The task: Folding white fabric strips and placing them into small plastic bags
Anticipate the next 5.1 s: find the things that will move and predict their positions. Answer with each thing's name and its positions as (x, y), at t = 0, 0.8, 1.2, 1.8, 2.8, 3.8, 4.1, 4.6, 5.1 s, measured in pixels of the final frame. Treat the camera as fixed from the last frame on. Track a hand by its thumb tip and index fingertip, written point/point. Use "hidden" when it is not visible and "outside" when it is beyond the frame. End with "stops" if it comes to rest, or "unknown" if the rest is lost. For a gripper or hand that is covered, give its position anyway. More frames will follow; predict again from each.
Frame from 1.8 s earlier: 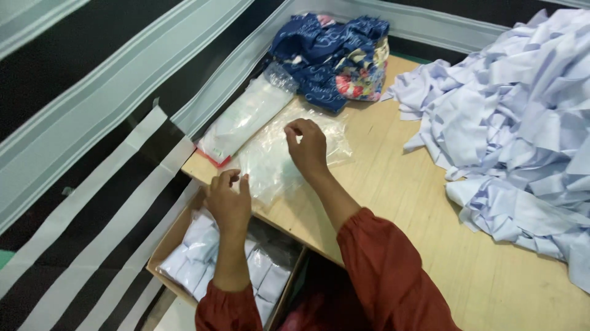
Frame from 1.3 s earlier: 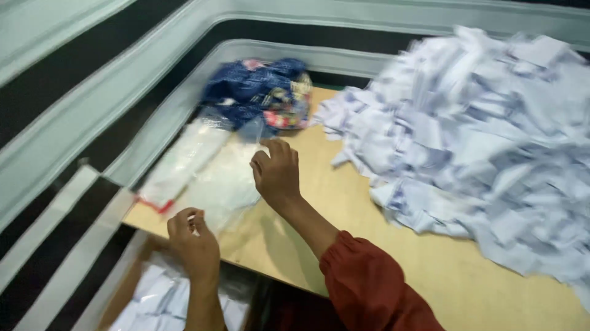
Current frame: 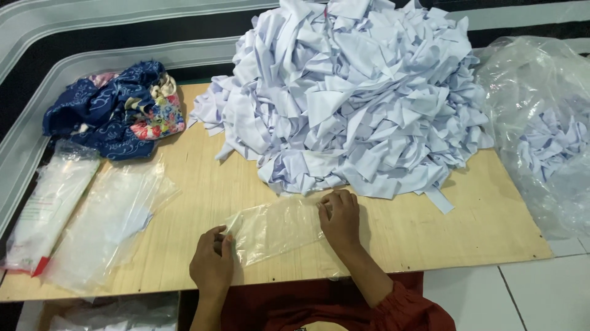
small clear plastic bag: (277, 227) (269, 228) (266, 228) (274, 233) (277, 234) (268, 231) (244, 228) stops
tapered white fabric strip: hidden hidden hidden hidden hidden hidden outside (362, 7) outside
left hand: (227, 237)/(225, 230) (220, 237)/(221, 230) (219, 237)/(219, 231) (223, 236)/(225, 232) (224, 232)/(227, 226) (247, 248)/(231, 220) (244, 143)/(242, 131) outside outside
right hand: (321, 205)/(323, 204) (319, 202)/(314, 206) (317, 203)/(310, 205) (328, 212)/(314, 219) (326, 213)/(318, 206) (339, 216)/(337, 210) (378, 130)/(376, 131) outside outside

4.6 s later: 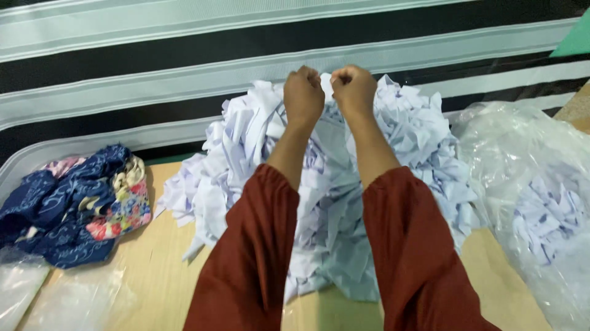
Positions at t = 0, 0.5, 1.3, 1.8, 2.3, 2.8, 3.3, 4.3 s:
tapered white fabric strip: (326, 87) (319, 64) (278, 319) (281, 311) (299, 305) (270, 322) (284, 316) (296, 313)
left hand: (314, 79)/(315, 79) (316, 72)/(313, 70) (255, 310)/(239, 285) (253, 317)/(246, 299) (269, 306)/(269, 305) outside (280, 314)/(273, 293) (241, 310)/(243, 309)
right hand: (332, 79)/(331, 78) (323, 74)/(325, 69) (303, 325)/(302, 309) (317, 306)/(317, 296) (336, 298)/(336, 295) (324, 284)/(325, 283) outside/(318, 328) (354, 303)/(354, 300)

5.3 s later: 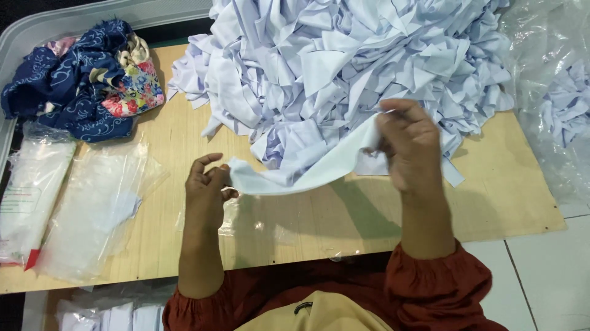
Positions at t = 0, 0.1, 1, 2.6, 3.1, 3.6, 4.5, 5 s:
tapered white fabric strip: (313, 171) (322, 155) (318, 214) (328, 232) stops
long white fabric strip: hidden hidden (298, 165) (309, 147) (407, 130) (418, 197) (249, 150) (254, 134)
left hand: (224, 168)/(218, 159) (217, 165)/(210, 155) (241, 217)/(228, 204) (306, 188)/(312, 182) (278, 173)/(286, 156) (257, 179)/(269, 157) (137, 100)/(140, 87) (135, 69)/(158, 45)
right hand: (378, 119)/(383, 105) (410, 114)/(415, 106) (377, 212)/(377, 209) (360, 80)/(370, 64) unknown

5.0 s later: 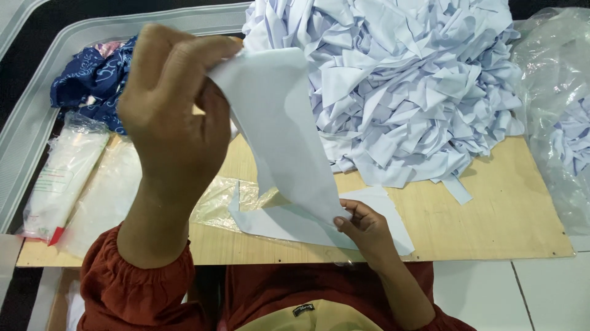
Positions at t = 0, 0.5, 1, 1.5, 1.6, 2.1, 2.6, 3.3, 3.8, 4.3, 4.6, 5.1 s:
tapered white fabric strip: (309, 228) (309, 228) (309, 228) (309, 228) (309, 228) (309, 228) (317, 212) (326, 209) (350, 211) (343, 214) (335, 214) (329, 212)
long white fabric strip: (281, 133) (276, 135) (247, 142) (320, 208) (324, 218) (318, 218) (307, 221) (317, 219) (337, 219) (331, 219) (323, 220) (321, 219)
left hand: (204, 64)/(227, 46) (208, 74)/(210, 66) (175, 156)/(185, 114) (210, 219)/(213, 191) (230, 216)/(231, 210) (234, 222)/(230, 208) (243, 222)/(235, 217) (249, 213)/(240, 199) (293, 209)/(284, 205) (291, 220)/(282, 223) (283, 223)/(274, 222) (290, 221)/(281, 221)
right hand: (336, 220)/(336, 202) (337, 214)/(334, 211) (317, 208)/(316, 200) (431, 204)/(440, 196) (413, 211)/(418, 199) (401, 207)/(406, 193) (370, 212)/(371, 205) (430, 206)/(428, 198) (422, 207)/(419, 200) (421, 209)/(417, 203) (387, 217)/(384, 207) (361, 221)/(361, 217)

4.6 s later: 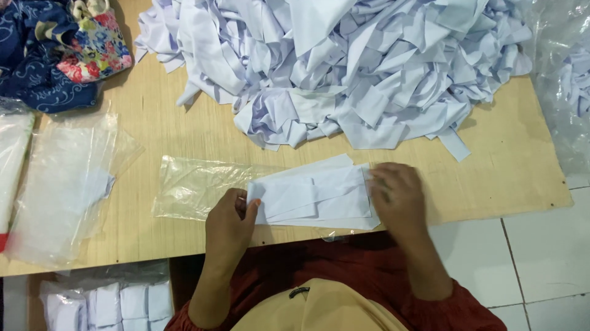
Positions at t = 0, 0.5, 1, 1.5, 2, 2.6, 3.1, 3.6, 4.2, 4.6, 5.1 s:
tapered white fabric strip: (315, 195) (301, 196) (304, 194) (312, 189) (316, 193) (290, 199) (271, 208) (262, 202) (227, 215) (232, 215) (226, 216)
long white fabric strip: (304, 195) (302, 195) (302, 196) (306, 193) (304, 192) (288, 194) (285, 193) (275, 192) (254, 203) (255, 203) (250, 204)
left hand: (259, 202)/(249, 201) (266, 200)/(257, 200) (265, 194)/(258, 195) (282, 206)/(272, 204) (275, 199)/(266, 188) (239, 198)/(236, 192) (270, 199)/(261, 195) (211, 189)/(211, 187) (162, 194)/(165, 193) (160, 193)/(162, 190) (160, 192)/(162, 189)
right hand: (375, 184)/(372, 174) (346, 193)/(346, 187) (352, 193)/(349, 187) (318, 215)/(315, 209) (348, 193)/(345, 187) (330, 176)/(334, 160) (328, 176)/(331, 166) (331, 179)/(334, 174) (346, 209)/(338, 212) (351, 210)/(339, 215) (335, 208)/(326, 212)

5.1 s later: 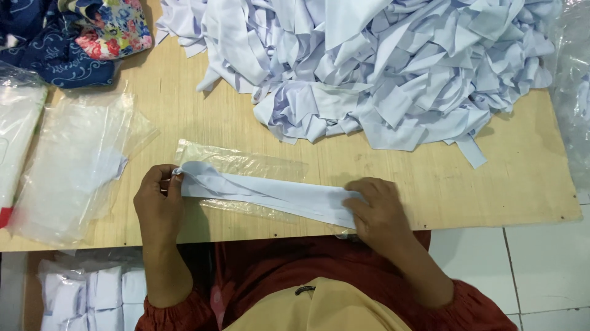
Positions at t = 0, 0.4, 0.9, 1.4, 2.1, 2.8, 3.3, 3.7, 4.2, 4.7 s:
tapered white fabric strip: (275, 197) (273, 194) (269, 194) (294, 202) (261, 199) (327, 207) stops
long white fabric strip: (267, 193) (265, 189) (262, 190) (289, 198) (255, 195) (326, 201) stops
left hand: (176, 174)/(178, 172) (171, 173)/(173, 171) (164, 172)/(168, 166) (269, 173)/(277, 158) (178, 161)/(175, 142) (321, 202)/(335, 146) (290, 192)/(299, 178) (296, 194)/(298, 186) (288, 196)/(287, 190) (283, 207)/(285, 207)
right hand: (353, 203)/(343, 207) (295, 202)/(282, 190) (298, 201)/(282, 191) (307, 191)/(295, 177) (276, 209)/(261, 196) (329, 199)/(327, 179) (361, 196)/(362, 190) (369, 192)/(367, 184) (367, 198)/(359, 195) (370, 205)/(364, 202)

